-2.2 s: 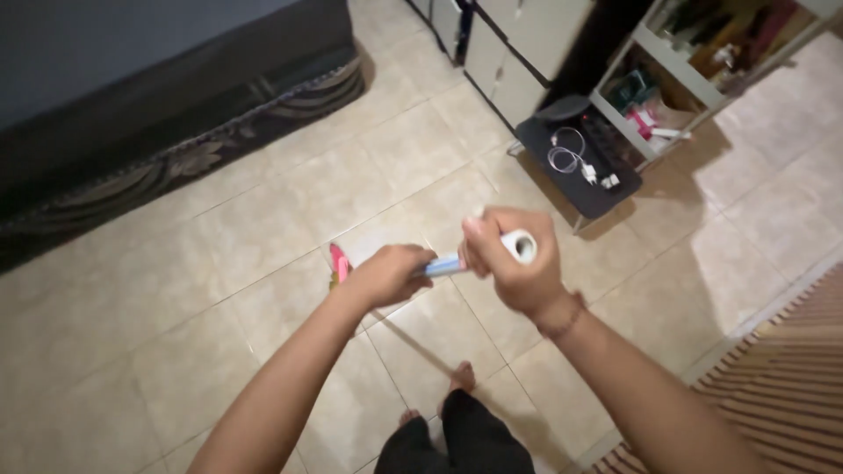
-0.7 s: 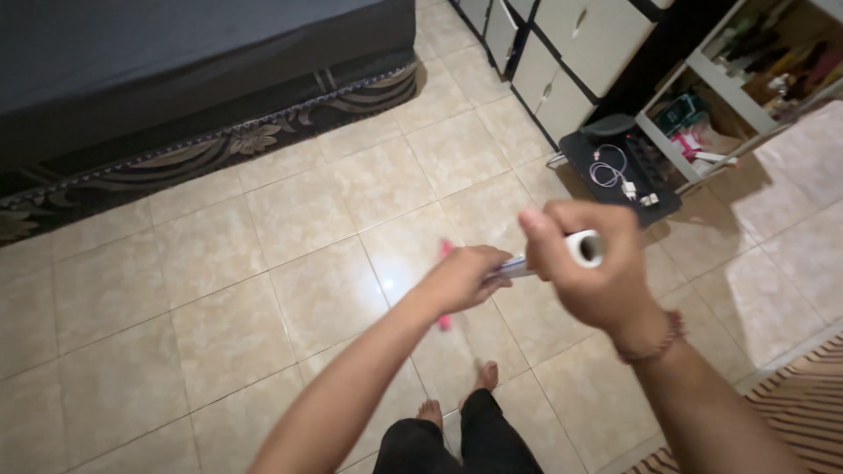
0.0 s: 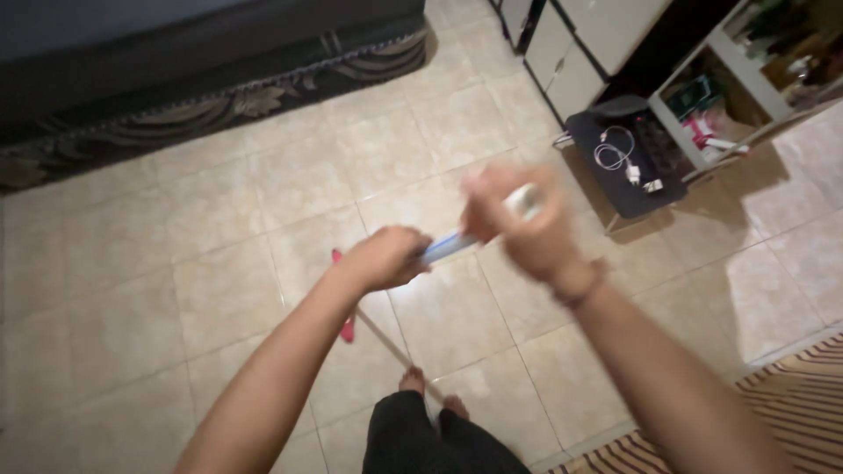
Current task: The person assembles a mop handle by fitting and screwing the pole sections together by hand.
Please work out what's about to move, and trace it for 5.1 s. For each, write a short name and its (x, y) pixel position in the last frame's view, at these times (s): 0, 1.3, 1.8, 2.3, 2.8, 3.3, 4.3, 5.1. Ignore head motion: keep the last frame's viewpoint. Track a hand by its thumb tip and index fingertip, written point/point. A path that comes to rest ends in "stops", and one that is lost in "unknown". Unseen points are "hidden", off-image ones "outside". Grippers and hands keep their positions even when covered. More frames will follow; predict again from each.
pink-headed broom with silver handle: (441, 249) (328, 253) (241, 252) (239, 287) (199, 264) (201, 280) (215, 316) (22, 285)
left hand: (432, 272)/(431, 259) (348, 269)/(346, 253) (282, 269)/(285, 248) (265, 295)/(269, 286) (262, 276)/(260, 255) (224, 289)/(234, 282) (232, 323)/(234, 317) (127, 285)/(123, 278)
right hand: (464, 176)/(477, 221) (285, 194)/(317, 237) (151, 155)/(199, 207) (203, 234)/(229, 266) (34, 186)/(111, 235) (133, 244)/(173, 271) (165, 279)/(194, 302) outside

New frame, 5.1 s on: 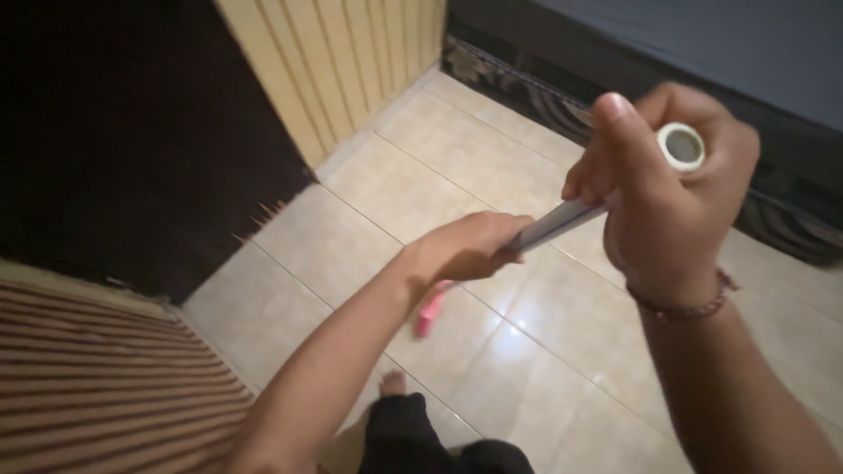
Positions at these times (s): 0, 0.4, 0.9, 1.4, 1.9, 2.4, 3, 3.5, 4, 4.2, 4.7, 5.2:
pink-headed broom with silver handle: (535, 234) (356, 198) (386, 196) (446, 247) (349, 217) (425, 244) (362, 239) (424, 233) (519, 183) (459, 164) (456, 160) (477, 124)
left hand: (515, 255)/(516, 248) (348, 207)/(354, 206) (404, 207)/(396, 210) (480, 247)/(475, 247) (399, 231)/(392, 239) (455, 242)/(450, 249) (383, 244)/(381, 239) (447, 236)/(447, 244) (545, 205)/(533, 216) (463, 184)/(473, 186) (470, 182)/(467, 189) (509, 156)/(504, 165)
right hand: (608, 110)/(603, 161) (363, 171)/(371, 186) (379, 135)/(384, 173) (422, 184)/(439, 222) (386, 222)/(394, 241) (404, 190)/(433, 230) (353, 217)/(363, 242) (405, 186)/(436, 222) (585, 70)/(547, 138) (501, 115)/(485, 159) (469, 83)/(468, 138) outside/(479, 60)

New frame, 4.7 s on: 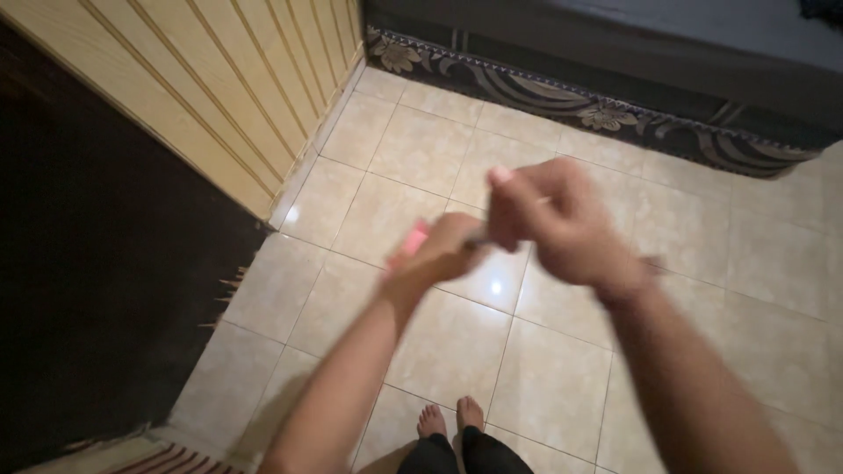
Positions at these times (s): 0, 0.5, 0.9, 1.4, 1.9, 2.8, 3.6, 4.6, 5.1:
pink-headed broom with silver handle: (476, 241) (509, 212) (409, 200) (524, 194) (489, 157) (686, 255) outside outside outside
left hand: (484, 245)/(480, 250) (534, 220)/(526, 227) (419, 203)/(412, 200) (553, 206)/(538, 219) (490, 178)/(491, 176) (668, 289)/(682, 284) (737, 464)/(749, 463) outside outside
right hand: (504, 180)/(508, 243) (551, 84)/(532, 169) (424, 190)/(420, 208) (532, 90)/(544, 161) (518, 104)/(512, 141) (670, 215)/(684, 268) outside outside unknown

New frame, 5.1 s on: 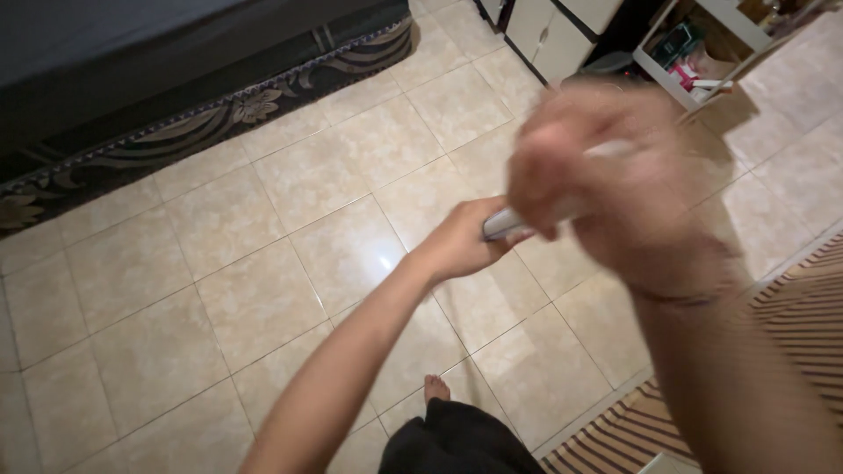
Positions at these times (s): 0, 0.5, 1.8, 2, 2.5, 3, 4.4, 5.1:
pink-headed broom with silver handle: (498, 225) (352, 265) (542, 266) (590, 265) (662, 282) (750, 290) (678, 166) (625, 97)
left hand: (521, 237)/(523, 219) (364, 294)/(352, 272) (523, 287)/(523, 269) (587, 280)/(589, 263) (607, 299)/(619, 283) (730, 299)/(740, 279) (669, 200)/(684, 183) (581, 135)/(586, 129)
right hand: (555, 139)/(549, 191) (353, 185)/(360, 229) (609, 179)/(608, 243) (620, 208)/(617, 250) (822, 220)/(795, 257) (783, 249)/(778, 279) (739, 67)/(727, 111) (716, 0)/(704, 40)

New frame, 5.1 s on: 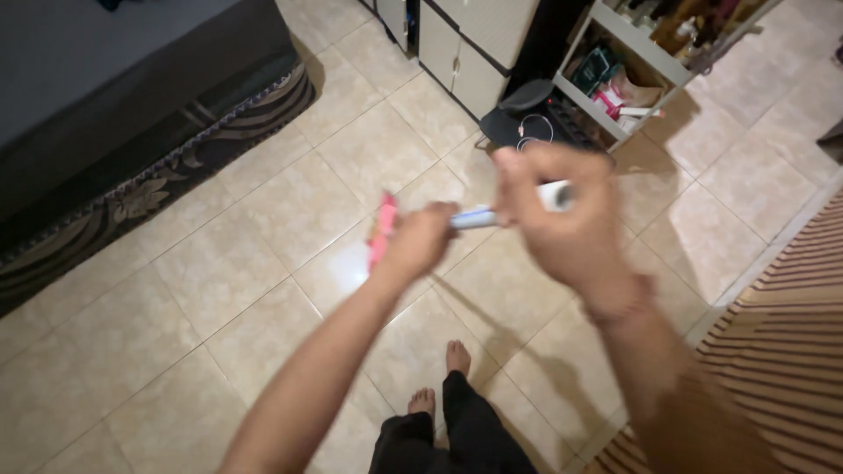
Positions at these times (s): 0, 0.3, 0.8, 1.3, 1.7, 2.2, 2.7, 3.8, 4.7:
pink-headed broom with silver handle: (468, 220) (505, 239) (444, 175) (571, 143) (488, 114) (295, 117) (337, 36) (475, 11) (576, 49)
left hand: (452, 232)/(456, 224) (514, 250)/(523, 240) (437, 183)/(438, 179) (561, 173)/(558, 163) (485, 146)/(485, 130) (301, 133)/(301, 130) (359, 73)/(351, 66) (475, 65)/(470, 50) (560, 97)/(563, 80)
right hand: (505, 161)/(506, 205) (489, 201)/(517, 229) (456, 157)/(468, 181) (616, 54)/(617, 101) (502, 36)/(508, 72) (284, 98)/(296, 111) outside outside outside

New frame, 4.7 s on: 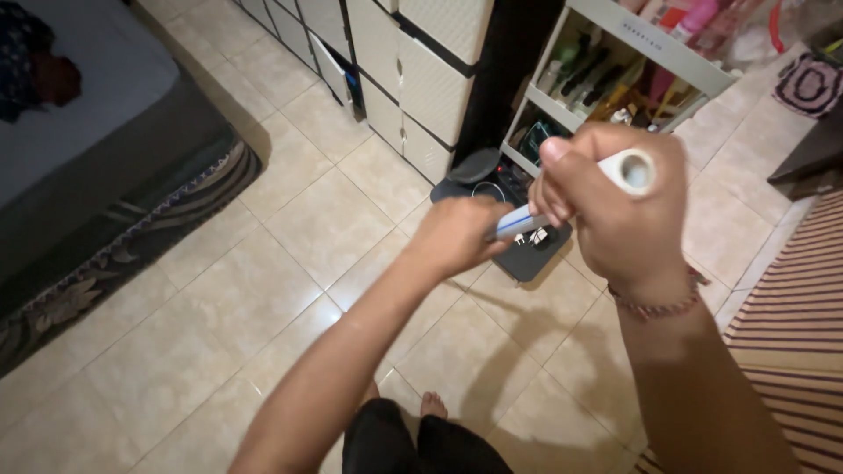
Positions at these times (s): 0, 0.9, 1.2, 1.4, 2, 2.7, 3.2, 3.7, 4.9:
pink-headed broom with silver handle: (511, 224) (562, 282) (407, 278) (332, 315) (311, 400) (79, 341) (71, 392) (143, 416) (388, 473)
left hand: (508, 242)/(508, 222) (555, 299)/(555, 276) (398, 279)/(401, 272) (342, 306)/(338, 298) (367, 382)/(360, 363) (154, 339)/(151, 317) (169, 355)/(162, 341) (193, 380)/(186, 375) (408, 414)/(409, 403)
right hand: (555, 145)/(572, 201) (601, 219)/(606, 268) (429, 252)/(434, 286) (321, 328)/(344, 356) (179, 419)/(233, 461) (74, 361)/(99, 376) outside outside outside

